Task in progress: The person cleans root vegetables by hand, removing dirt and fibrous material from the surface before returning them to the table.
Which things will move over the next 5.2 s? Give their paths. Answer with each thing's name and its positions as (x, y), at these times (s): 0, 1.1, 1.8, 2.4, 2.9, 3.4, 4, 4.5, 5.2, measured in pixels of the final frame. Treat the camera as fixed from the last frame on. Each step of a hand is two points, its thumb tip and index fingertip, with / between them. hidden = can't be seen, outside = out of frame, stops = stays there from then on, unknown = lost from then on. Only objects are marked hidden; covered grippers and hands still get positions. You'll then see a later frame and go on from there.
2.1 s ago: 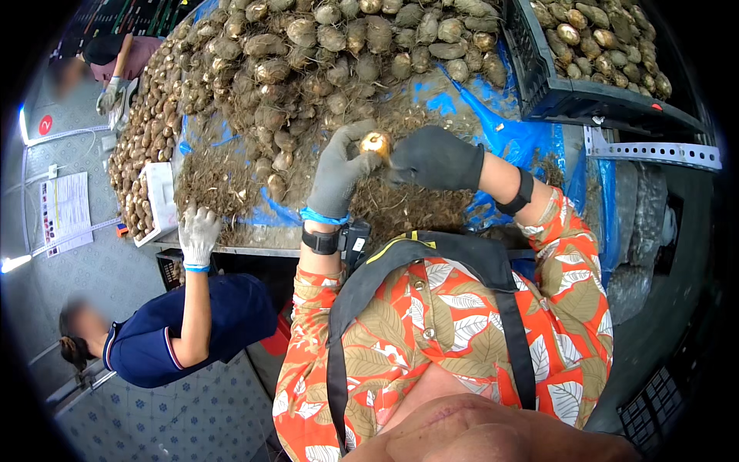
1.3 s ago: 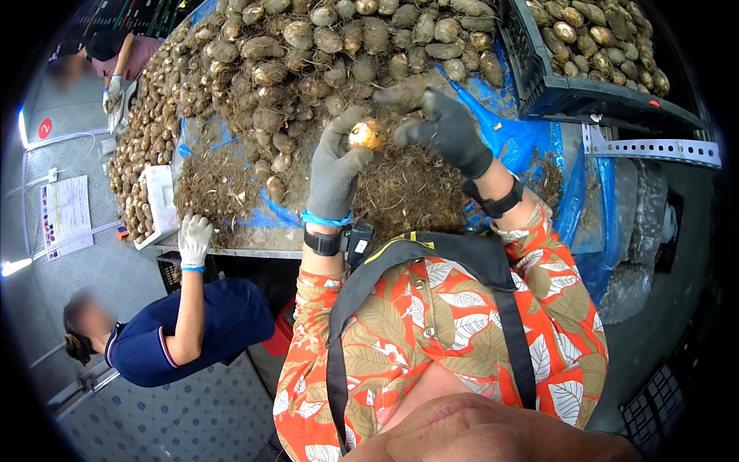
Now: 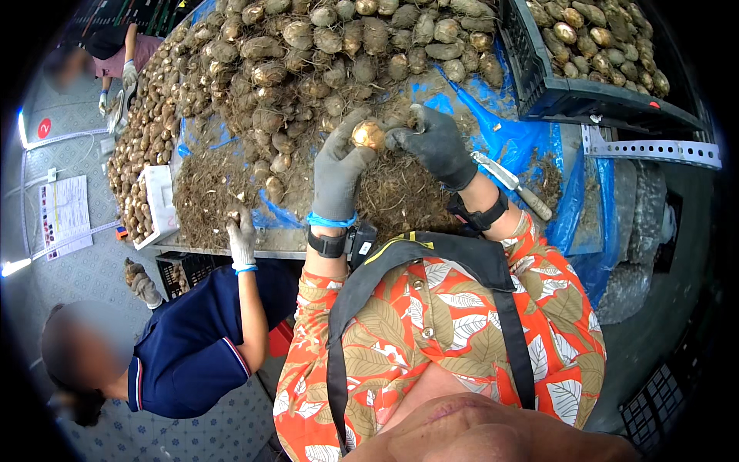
small round taro root: (368, 136) (364, 139) (379, 141) (360, 138) (321, 154) hidden hidden hidden hidden
oval brown taro root: (491, 69) (491, 69) (491, 69) (491, 69) (491, 69) (491, 63) (418, 130) (394, 130) (370, 128)
left hand: (374, 152)/(358, 116) (374, 156)/(344, 108) (383, 157)/(348, 97) (370, 159)/(331, 102) (310, 155)/(316, 125) (211, 133)/(220, 114) (425, 146)/(412, 109) (389, 138)/(386, 116) (359, 136)/(366, 111)
right hand: (395, 135)/(391, 127) (384, 146)/(378, 132) (397, 104)/(391, 104) (395, 119)/(381, 107) (434, 132)/(441, 134) (487, 79)/(494, 57) (429, 136)/(420, 122) (425, 139)/(419, 129) (403, 133)/(394, 117)

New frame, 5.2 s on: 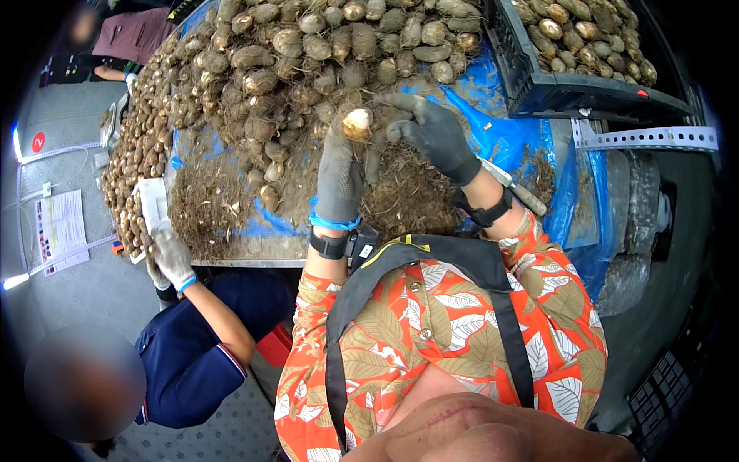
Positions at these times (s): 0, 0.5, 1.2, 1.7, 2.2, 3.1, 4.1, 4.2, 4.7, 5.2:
oval brown taro root: (357, 125) (345, 131) (369, 148) (360, 144) (362, 133) (341, 137) (351, 142) (348, 144) (331, 137) (333, 140)
left hand: (346, 136)/(353, 111) (342, 145)/(351, 121) (361, 158)/(375, 134) (370, 153)/(364, 125) (352, 144)/(345, 117) (347, 147)/(335, 118) (356, 155)/(350, 121) (352, 152)/(350, 122) (321, 147)/(322, 113) (317, 150)/(332, 123)
right hand: (390, 131)/(380, 116) (409, 146)/(405, 140) (388, 121)/(395, 116) (375, 134)/(367, 125) (372, 126)/(360, 116) (368, 135)/(359, 122) (373, 153)/(384, 148) (366, 163)/(377, 158) (368, 134)/(358, 116) (394, 110)/(401, 112)

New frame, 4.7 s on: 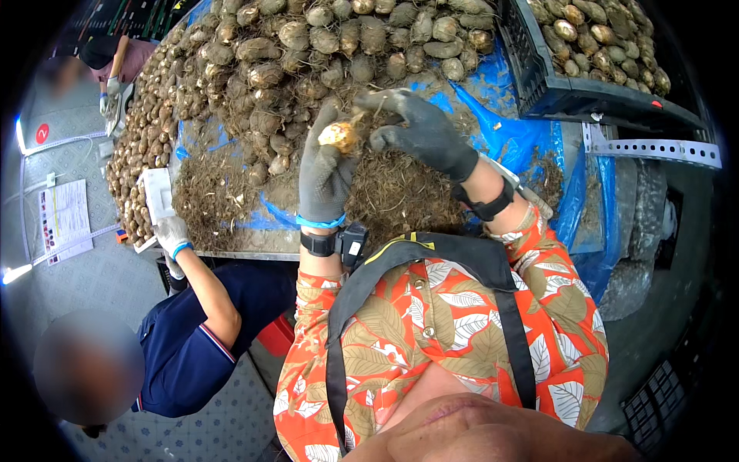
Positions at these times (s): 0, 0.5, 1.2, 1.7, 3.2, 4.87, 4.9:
oval brown taro root: (339, 136) (343, 138) (336, 139) (337, 134) (363, 135) (351, 145) (354, 143)
left hand: (329, 145)/(330, 110) (325, 147)/(340, 120) (332, 142)/(334, 116) (337, 140)/(327, 109) (359, 145)/(337, 112) (350, 158)/(336, 118) (355, 158)/(339, 118)
right hand: (377, 132)/(367, 114) (404, 108)/(411, 110) (383, 130)/(381, 111) (391, 194)/(385, 191) (369, 138)/(361, 110) (386, 125)/(378, 115) (381, 131)/(372, 118)

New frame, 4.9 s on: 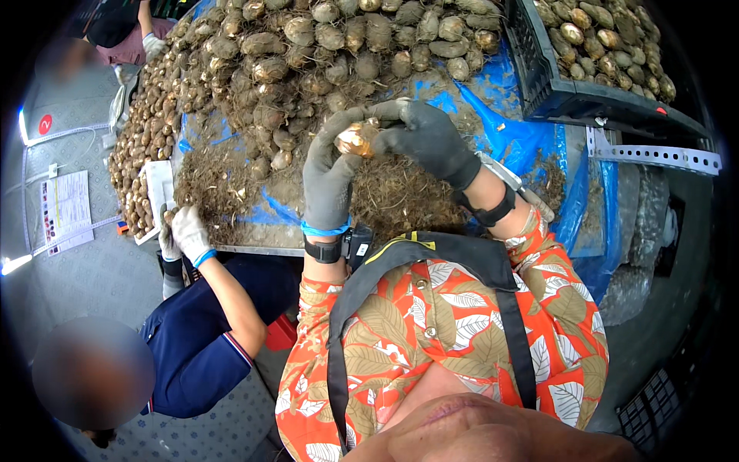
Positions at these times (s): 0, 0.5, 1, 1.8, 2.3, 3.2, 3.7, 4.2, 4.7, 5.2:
oval brown taro root: (357, 140) (356, 144) (185, 127) hidden hidden hidden hidden hidden hidden hidden
hairy pale taro root: (458, 68) (458, 68) (458, 68) (402, 112) (378, 120) (384, 154) (381, 142) (381, 146) (395, 151) (404, 170)
left hand: (358, 155)/(343, 114) (359, 158)/(353, 122) (182, 138)/(183, 118) (410, 130)/(408, 104) (389, 135)/(377, 107) (371, 164)/(380, 126) (377, 150)/(378, 118) (378, 129)/(386, 111) (399, 165)/(372, 109) (396, 186)/(399, 156)
right hand: (384, 128)/(376, 114) (404, 119)/(387, 109) (428, 124)/(430, 116) (427, 125)/(415, 102) (412, 132)/(405, 130) (417, 156)/(426, 155) (400, 144)/(393, 139) (389, 144)/(372, 129) (412, 123)/(392, 109) (380, 143)/(380, 133)

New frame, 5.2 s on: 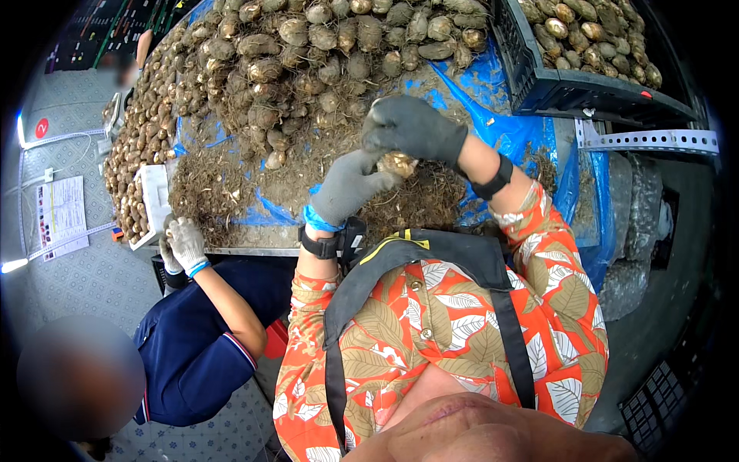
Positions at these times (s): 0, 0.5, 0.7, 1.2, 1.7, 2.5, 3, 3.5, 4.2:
hairy pale taro root: (396, 164) (366, 136) (367, 134) (379, 154) (370, 154) (366, 185) (350, 215) (336, 224) (347, 182)
left hand: (388, 181)/(391, 153) (368, 144)/(357, 119) (369, 143)/(362, 120) (392, 165)/(377, 121) (379, 169)/(350, 114) (377, 202)/(354, 139) (343, 244)/(354, 169) (325, 257)/(339, 172) (350, 212)/(352, 141)
right hand: (372, 138)/(372, 130) (381, 146)/(360, 122) (381, 145)/(363, 116) (381, 129)/(376, 130) (387, 144)/(373, 125) (377, 126)/(375, 117) (401, 135)/(381, 131) (387, 153)/(391, 150) (362, 183)/(355, 161)

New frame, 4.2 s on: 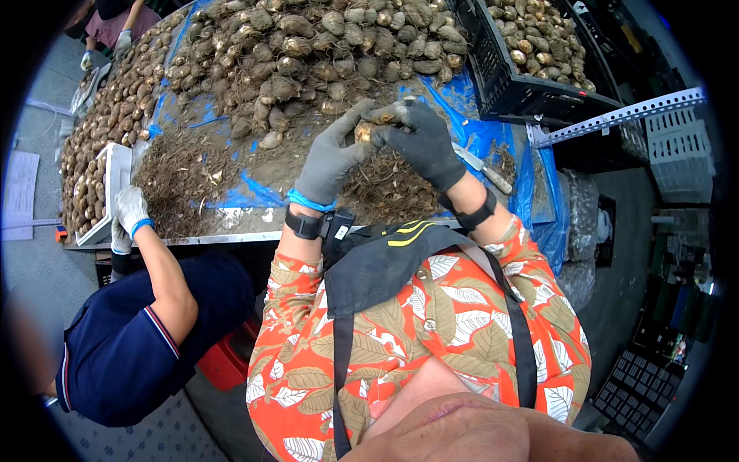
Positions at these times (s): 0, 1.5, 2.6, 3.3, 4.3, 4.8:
hairy pale taro root: (367, 133) (288, 120) hidden hidden hidden hidden
hairy brown taro root: hidden hidden (402, 99) (378, 101) (397, 109) (406, 125)
left hand: (376, 150)/(368, 107) (272, 114)/(286, 107) (409, 111)/(403, 87) (363, 101)/(384, 91) (383, 115)/(389, 94) (404, 136)/(410, 121)
right hand: (383, 132)/(377, 116) (394, 131)/(392, 127) (420, 111)/(417, 96) (430, 127)/(420, 121) (408, 105)/(391, 75) (404, 101)/(395, 100)

